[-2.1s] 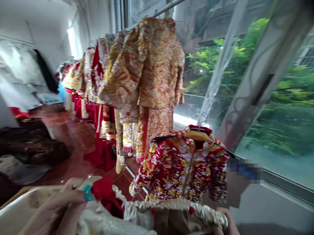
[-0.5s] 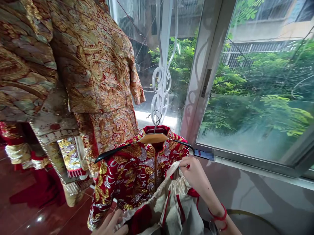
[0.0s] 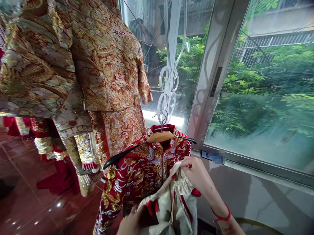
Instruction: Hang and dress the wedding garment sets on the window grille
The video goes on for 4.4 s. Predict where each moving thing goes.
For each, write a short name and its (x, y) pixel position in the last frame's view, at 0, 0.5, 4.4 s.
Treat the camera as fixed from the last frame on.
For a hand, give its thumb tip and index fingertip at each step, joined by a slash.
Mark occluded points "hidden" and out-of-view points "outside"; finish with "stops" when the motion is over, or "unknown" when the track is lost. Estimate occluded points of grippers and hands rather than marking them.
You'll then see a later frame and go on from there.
cream cape with red trim: (169, 208) (159, 191) (150, 187)
left hand: (132, 225)/(144, 205) (117, 180)/(122, 174) (140, 145)/(148, 142)
right hand: (186, 170)/(175, 174) (199, 163)/(193, 163) (182, 141)/(183, 144)

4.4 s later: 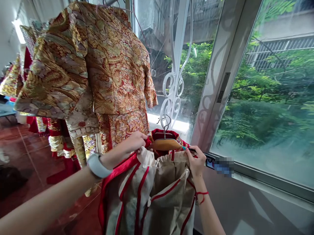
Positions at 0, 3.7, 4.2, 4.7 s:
wooden hanger with black arms: (165, 144) (167, 143) (168, 138) (169, 138)
cream cape with red trim: (150, 195) (172, 194) (168, 185) (169, 189)
left hand: (142, 149)/(150, 147) (154, 145)/(157, 145) (173, 140)/(168, 141) (176, 140)/(170, 141)
right hand: (186, 148)/(187, 151) (230, 152)/(218, 145) (217, 150)/(212, 146) (220, 138)/(215, 139)

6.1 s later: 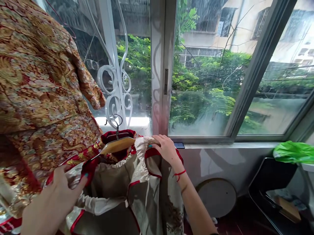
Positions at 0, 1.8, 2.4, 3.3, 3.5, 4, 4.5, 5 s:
cream cape with red trim: (125, 196) (119, 208) (120, 210) (117, 209) (117, 210) (114, 214) (116, 212) (111, 214)
left hand: (76, 174)/(67, 170) (112, 222)/(112, 219) unknown

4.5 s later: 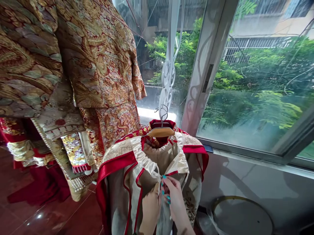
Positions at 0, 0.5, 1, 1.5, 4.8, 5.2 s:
cream cape with red trim: (153, 183) (152, 183) (153, 181) (152, 180) (157, 189) (157, 191)
left hand: (157, 192)/(160, 187) (153, 186)/(158, 184) (157, 176)/(156, 172) (156, 171)/(160, 171) (159, 207)/(164, 200) unknown
right hand: (163, 176)/(165, 179) (162, 157)/(163, 164) (163, 168)/(162, 177) (177, 147)/(180, 153) (152, 153)/(155, 158) (161, 166)/(157, 168)

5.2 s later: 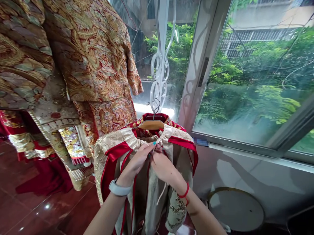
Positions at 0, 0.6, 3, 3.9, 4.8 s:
cream cape with red trim: (147, 180) (147, 179) (144, 178) (147, 178) (146, 172)
right hand: (151, 157)/(148, 159) (153, 153)/(146, 149) (176, 148)/(171, 146) (159, 142)/(157, 147) (150, 135)/(148, 137)

